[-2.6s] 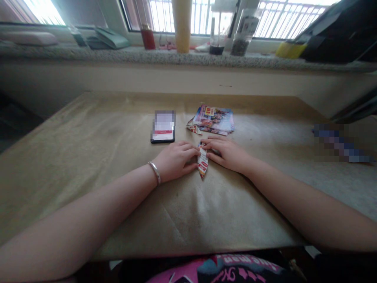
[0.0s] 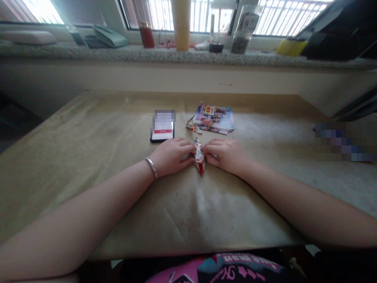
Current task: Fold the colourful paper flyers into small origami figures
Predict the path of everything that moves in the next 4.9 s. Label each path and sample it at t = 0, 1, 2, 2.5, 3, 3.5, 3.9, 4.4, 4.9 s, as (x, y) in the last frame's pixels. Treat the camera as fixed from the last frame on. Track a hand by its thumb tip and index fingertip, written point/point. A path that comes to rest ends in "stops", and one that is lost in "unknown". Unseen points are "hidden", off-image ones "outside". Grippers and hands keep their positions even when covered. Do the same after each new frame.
left hand: (195, 159)/(196, 156) (198, 155)/(194, 153) (197, 153)/(194, 153) (196, 151)/(193, 152) (196, 151)/(192, 152) (191, 154)/(199, 151) (191, 154)/(200, 152) (195, 155)/(199, 155) (195, 155)/(198, 154)
right hand: (206, 155)/(203, 156) (202, 156)/(202, 156) (204, 154)/(202, 155) (203, 149)/(205, 152) (202, 150)/(206, 153) (203, 149)/(205, 151) (201, 149)/(203, 147) (201, 152)/(202, 148) (199, 154)/(200, 152)

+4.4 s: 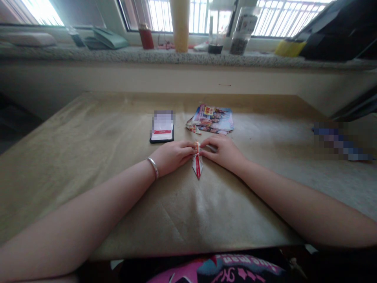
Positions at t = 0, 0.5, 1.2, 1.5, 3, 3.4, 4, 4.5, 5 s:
right hand: (200, 152)/(201, 149) (198, 155)/(199, 153) (201, 154)/(198, 151) (200, 154)/(198, 153) (200, 161)/(199, 155) (199, 158)/(200, 155) (201, 156)/(202, 155) (201, 157)/(201, 154) (201, 157)/(205, 157)

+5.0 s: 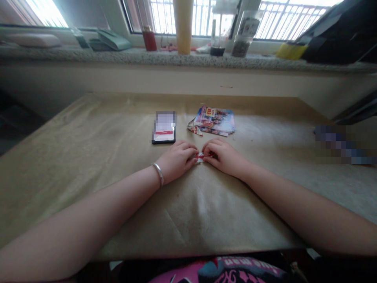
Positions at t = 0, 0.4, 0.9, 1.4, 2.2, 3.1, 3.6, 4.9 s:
red and white folded flyer origami: (200, 157) (200, 155) (200, 156) (200, 159) (199, 156) (200, 154) (200, 153) (200, 149)
left hand: (198, 159)/(198, 155) (196, 158)/(198, 154) (195, 156)/(195, 157) (197, 164)/(194, 164) (194, 155)/(195, 155) (195, 159)/(196, 157) (198, 156)/(193, 156) (194, 153)/(193, 155)

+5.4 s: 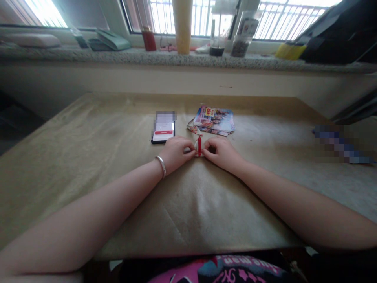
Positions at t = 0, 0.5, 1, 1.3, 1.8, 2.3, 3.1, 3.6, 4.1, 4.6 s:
red and white folded flyer origami: (199, 148) (202, 148) (201, 148) (201, 148) (201, 149) (202, 149) (202, 150) (202, 154) stops
left hand: (195, 152)/(193, 154) (194, 157)/(201, 154) (195, 158)/(203, 157) (196, 158)/(204, 157) (196, 158)/(203, 157) (196, 161)/(205, 157) (195, 161)/(206, 154) (196, 156)/(200, 156) (195, 156)/(196, 157) (195, 153)/(193, 155)
right hand: (203, 151)/(206, 154) (205, 150)/(209, 153) (206, 150)/(210, 153) (205, 150)/(208, 148) (205, 150)/(206, 150) (211, 155)/(207, 158) (212, 154)/(209, 156) (210, 152)/(208, 153) (207, 157)/(209, 159) (207, 152)/(208, 153)

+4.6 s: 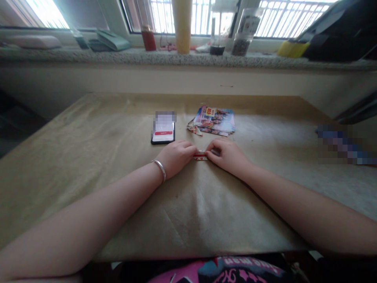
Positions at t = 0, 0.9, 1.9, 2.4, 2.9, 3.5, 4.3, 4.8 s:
left hand: (194, 154)/(192, 156) (197, 155)/(195, 157) (195, 156)/(196, 157) (198, 167)/(199, 162) (197, 155)/(195, 156) (196, 157)/(197, 159) (197, 161)/(197, 157) (197, 155)/(195, 156)
right hand: (207, 153)/(208, 154) (206, 158)/(206, 159) (205, 156)/(207, 157) (205, 157)/(204, 158) (207, 154)/(202, 154) (204, 158)/(205, 161) (205, 156)/(205, 157) (205, 158)/(203, 156)

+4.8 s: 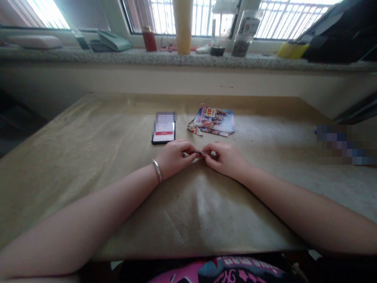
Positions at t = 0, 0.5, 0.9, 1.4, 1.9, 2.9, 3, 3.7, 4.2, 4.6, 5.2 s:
red and white folded flyer origami: (199, 154) (200, 155) (199, 152) (200, 145) (201, 145) (196, 150) (197, 151) (200, 161) (199, 163) (197, 165) (198, 159)
left hand: (197, 155)/(196, 156) (201, 149)/(198, 155) (198, 144)/(198, 148) (197, 153)/(193, 158) (199, 154)/(193, 158) (199, 153)/(197, 156) (198, 152)/(196, 155) (201, 160)/(199, 166) (202, 163)/(197, 168) (202, 164)/(196, 171) (202, 158)/(199, 162)
right hand: (205, 157)/(203, 156) (202, 155)/(204, 161) (202, 154)/(203, 159) (201, 154)/(204, 155) (204, 153)/(208, 157) (203, 160)/(208, 162) (202, 160)/(207, 163) (203, 157)/(205, 152) (202, 159)/(205, 155) (202, 160)/(206, 157) (208, 157)/(209, 155)

